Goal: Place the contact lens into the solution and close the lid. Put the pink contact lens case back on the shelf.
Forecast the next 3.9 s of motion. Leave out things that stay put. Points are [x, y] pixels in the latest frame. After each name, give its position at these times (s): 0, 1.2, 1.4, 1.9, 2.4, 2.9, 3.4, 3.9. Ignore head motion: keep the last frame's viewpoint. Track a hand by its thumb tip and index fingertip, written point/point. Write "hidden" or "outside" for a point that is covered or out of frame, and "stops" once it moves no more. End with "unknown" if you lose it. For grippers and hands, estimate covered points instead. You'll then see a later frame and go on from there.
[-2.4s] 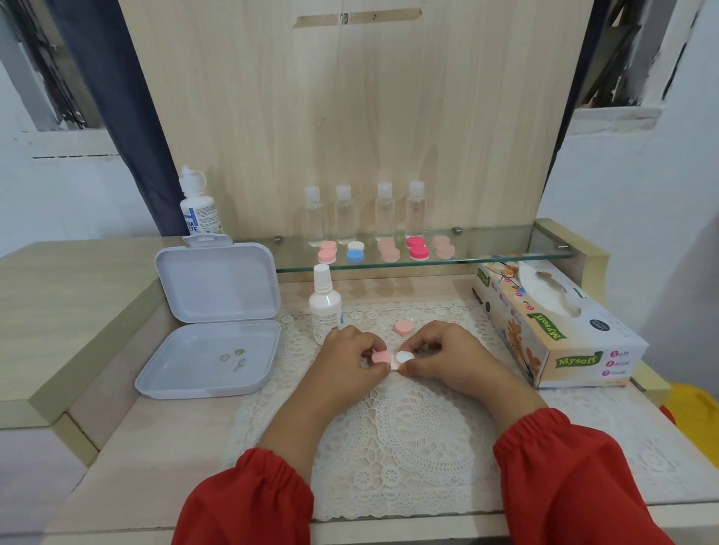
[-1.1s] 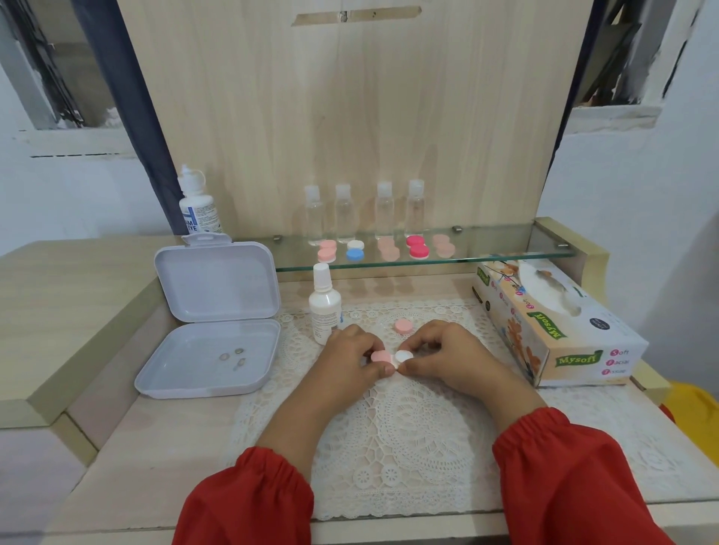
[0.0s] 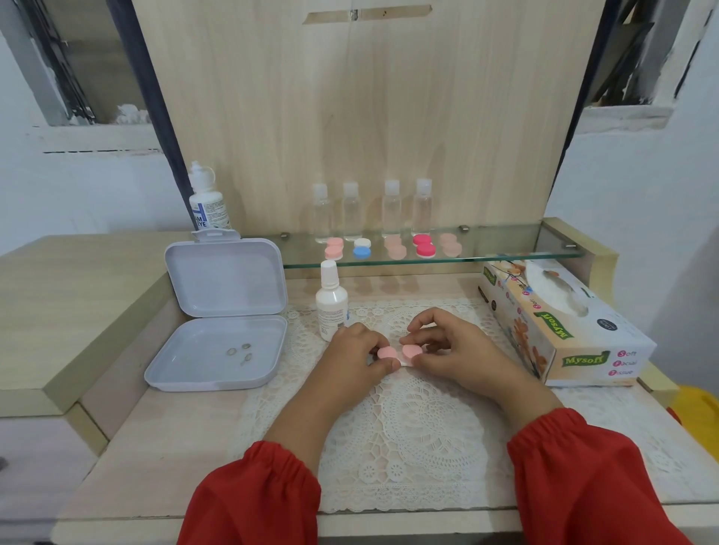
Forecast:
pink and white contact lens case: [399, 356] [399, 357] [399, 357] [399, 357] [405, 355] [363, 248] hidden hidden
pink lens case cap: [411, 351] [410, 353] [410, 353] [410, 354] [415, 349] [370, 245] hidden hidden
left hand: [400, 357]/[394, 346] [400, 355]/[394, 345] [399, 355]/[394, 345] [400, 356]/[394, 347] [394, 358]/[406, 335] [363, 248]/[368, 235] [304, 245]/[306, 247] [303, 246]/[305, 247]
right hand: [410, 358]/[410, 335] [406, 371]/[400, 327] [407, 369]/[403, 330] [406, 369]/[403, 333] [411, 361]/[406, 331] [428, 345]/[417, 313] [433, 321]/[417, 310] [415, 256]/[410, 230]

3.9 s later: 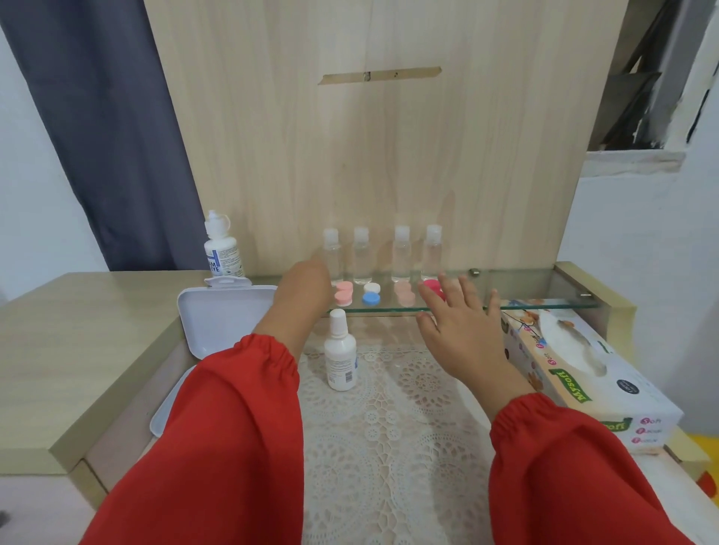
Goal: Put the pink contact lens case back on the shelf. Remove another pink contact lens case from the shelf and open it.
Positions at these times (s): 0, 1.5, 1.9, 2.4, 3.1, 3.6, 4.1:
pink and white contact lens case: [343, 294] [353, 294] [358, 295] [363, 296] [367, 293] [371, 294] [407, 386]
pink lens case cap: [345, 287] [353, 287] [356, 287] [362, 288] [365, 288] [369, 289] [398, 378]
pink lens case cap: [343, 297] [355, 298] [360, 298] [364, 298] [368, 296] [372, 299] [418, 390]
blue and white contact lens case: [372, 293] [372, 293] [372, 293] [392, 291] hidden hidden [410, 293]
beige contact lens case: [404, 293] [410, 292] [429, 288] hidden hidden hidden [432, 292]
hot pink contact lens case: [433, 290] [462, 289] stops
left hand: [313, 291]/[314, 292] [327, 306]/[325, 309] [333, 302]/[336, 303] [339, 304]/[349, 306] [338, 295]/[347, 290] [339, 297]/[341, 312] [377, 375]/[389, 358]
right hand: [425, 306]/[420, 277] [417, 306]/[407, 281] [433, 305]/[427, 276] [401, 313]/[390, 288] [368, 297]/[385, 294] [367, 297]/[389, 295] [412, 395]/[415, 385]

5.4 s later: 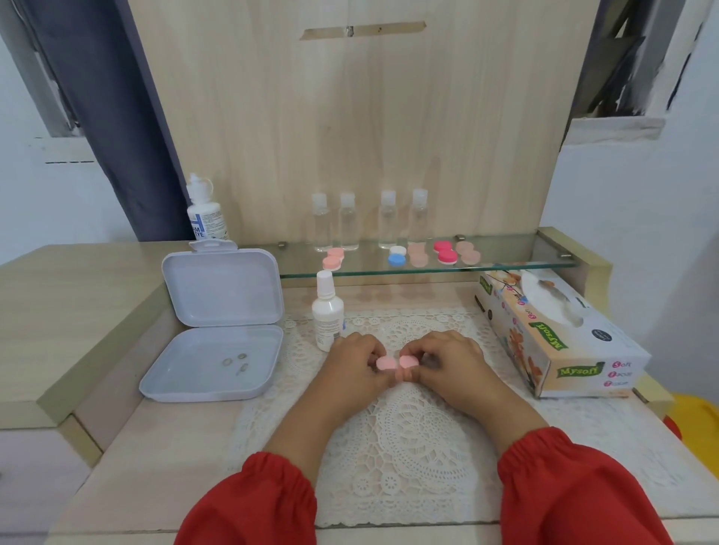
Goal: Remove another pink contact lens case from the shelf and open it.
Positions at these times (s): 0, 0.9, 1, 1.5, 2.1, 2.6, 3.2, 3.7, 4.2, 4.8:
pink and white contact lens case: [398, 365] [396, 365] [397, 368] [398, 367] [397, 367] [396, 365] [397, 367] [398, 366] [395, 362] [254, 326]
pink lens case cap: [386, 363] [386, 358] [383, 342] [393, 337] stops
pink lens case cap: [408, 361] [407, 362] [407, 362] [408, 361] [407, 362] [407, 360] [408, 362] [423, 335] [420, 337] hidden
left hand: [404, 370]/[390, 353] [388, 359]/[388, 344] [384, 345]/[385, 331] [396, 349]/[390, 345] [390, 370]/[390, 357] [391, 370]/[390, 357] [391, 369]/[391, 357] [389, 370]/[391, 358] [386, 366]/[388, 358] [245, 332]/[239, 326]
right hand: [391, 364]/[394, 352] [396, 365]/[394, 352] [395, 366]/[395, 351] [396, 366]/[396, 353] [400, 370]/[394, 352] [392, 367]/[409, 350] [399, 368]/[399, 354] [415, 338]/[416, 329] [422, 333]/[428, 312] [394, 339]/[393, 345]

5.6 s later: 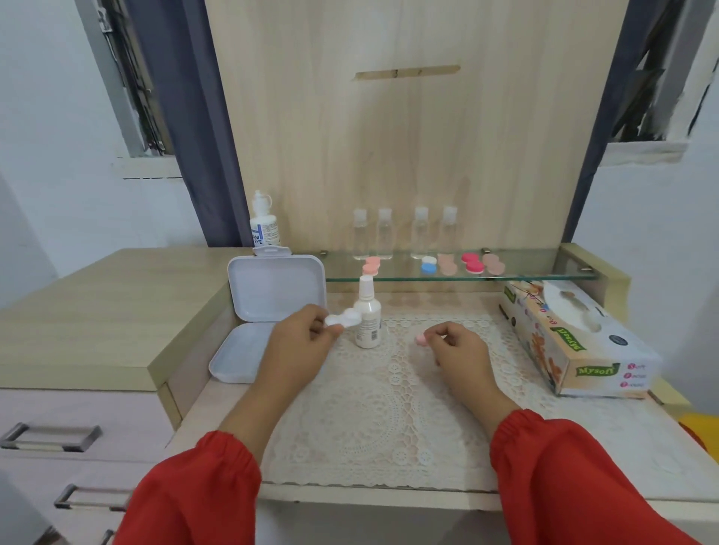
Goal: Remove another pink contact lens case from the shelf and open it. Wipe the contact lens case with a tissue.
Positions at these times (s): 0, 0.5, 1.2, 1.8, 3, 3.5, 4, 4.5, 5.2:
pink and white contact lens case: [344, 319] [419, 360] [419, 361] [420, 361] [413, 361] [415, 362] stops
white tissue: [566, 306] [566, 306] [554, 292] [563, 268] [390, 327] [406, 353] [411, 355] stops
left hand: [336, 324]/[332, 324] [414, 360]/[411, 349] [408, 359]/[403, 338] [410, 360]/[403, 338] [354, 339]/[376, 313] [388, 372]/[395, 362] [400, 348]/[406, 358] [409, 357]/[412, 350] [404, 354]/[407, 343]
right hand: [428, 333]/[422, 339] [448, 325]/[441, 328] [564, 301]/[564, 300] [593, 261]/[590, 263] [416, 367]/[416, 340] [411, 365]/[412, 357] [412, 365]/[412, 354] stops

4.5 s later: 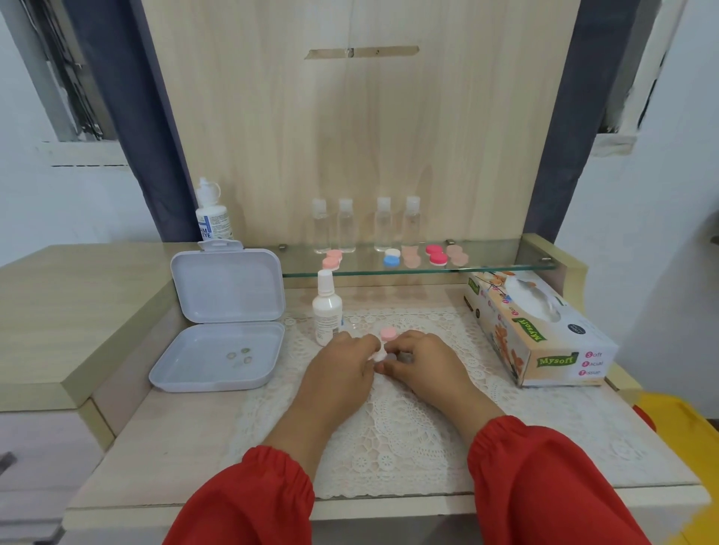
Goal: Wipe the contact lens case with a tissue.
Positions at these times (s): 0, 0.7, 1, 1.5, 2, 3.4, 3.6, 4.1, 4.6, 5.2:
pink and white contact lens case: [382, 357] [383, 357] [381, 356] [392, 357] [385, 359] [389, 353] [389, 352] [382, 348] [384, 355] [391, 341]
white tissue: [377, 352] [375, 351] [372, 350] [395, 344] [386, 337] [378, 347] [376, 343] [367, 341] [380, 335] [376, 343]
left hand: [371, 355]/[374, 347] [366, 352]/[369, 340] [361, 346]/[367, 336] [386, 350]/[389, 339] [374, 337]/[374, 329] [382, 353]/[381, 346] [381, 348]/[380, 346] [363, 330]/[360, 344] [374, 338]/[382, 333] [368, 325]/[368, 333]
right hand: [374, 363]/[380, 354] [374, 362]/[379, 349] [373, 363]/[377, 349] [386, 365]/[389, 321] [383, 365]/[400, 316] [383, 366]/[384, 345] [383, 366]/[384, 341] [380, 364]/[382, 338] [386, 367]/[383, 343] [389, 352]/[391, 327]

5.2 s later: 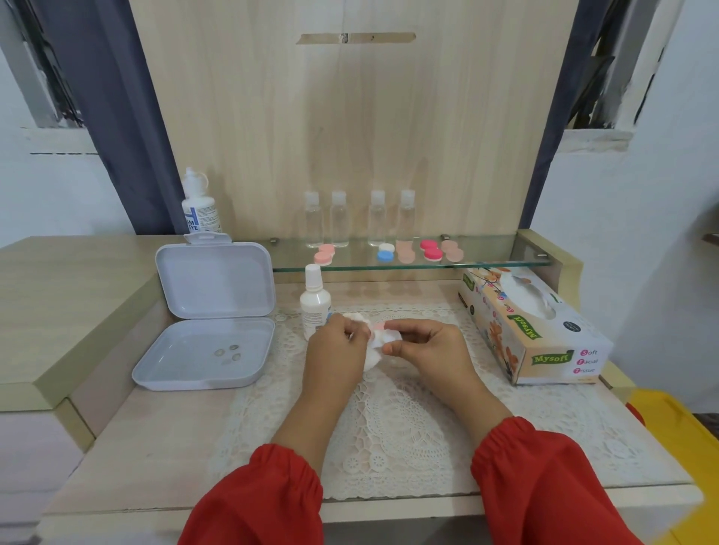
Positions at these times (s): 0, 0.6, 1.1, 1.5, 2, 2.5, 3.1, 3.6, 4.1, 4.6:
pink and white contact lens case: [384, 338] [386, 330] [384, 331] [383, 325] [382, 327] [374, 328] [383, 336] [369, 326] [379, 324] [382, 329]
white tissue: [368, 340] [383, 320] [377, 336] [379, 333] [383, 330] [387, 315] [397, 329] [389, 336] [418, 331] [395, 334]
left hand: [361, 322]/[360, 330] [377, 325]/[385, 323] [374, 324]/[387, 325] [381, 336]/[375, 313] [379, 336]/[376, 314] [372, 338]/[372, 312] [388, 348]/[387, 320] [373, 333]/[367, 312] [377, 329]/[373, 309] [384, 336]/[386, 316]
right hand: [382, 350]/[384, 324] [394, 334]/[393, 322] [385, 345]/[388, 320] [382, 342]/[391, 309] [402, 325]/[389, 326] [409, 318]/[406, 315] [402, 337]/[406, 347] [379, 337]/[377, 327] [413, 310]/[404, 321] [396, 335]/[383, 316]

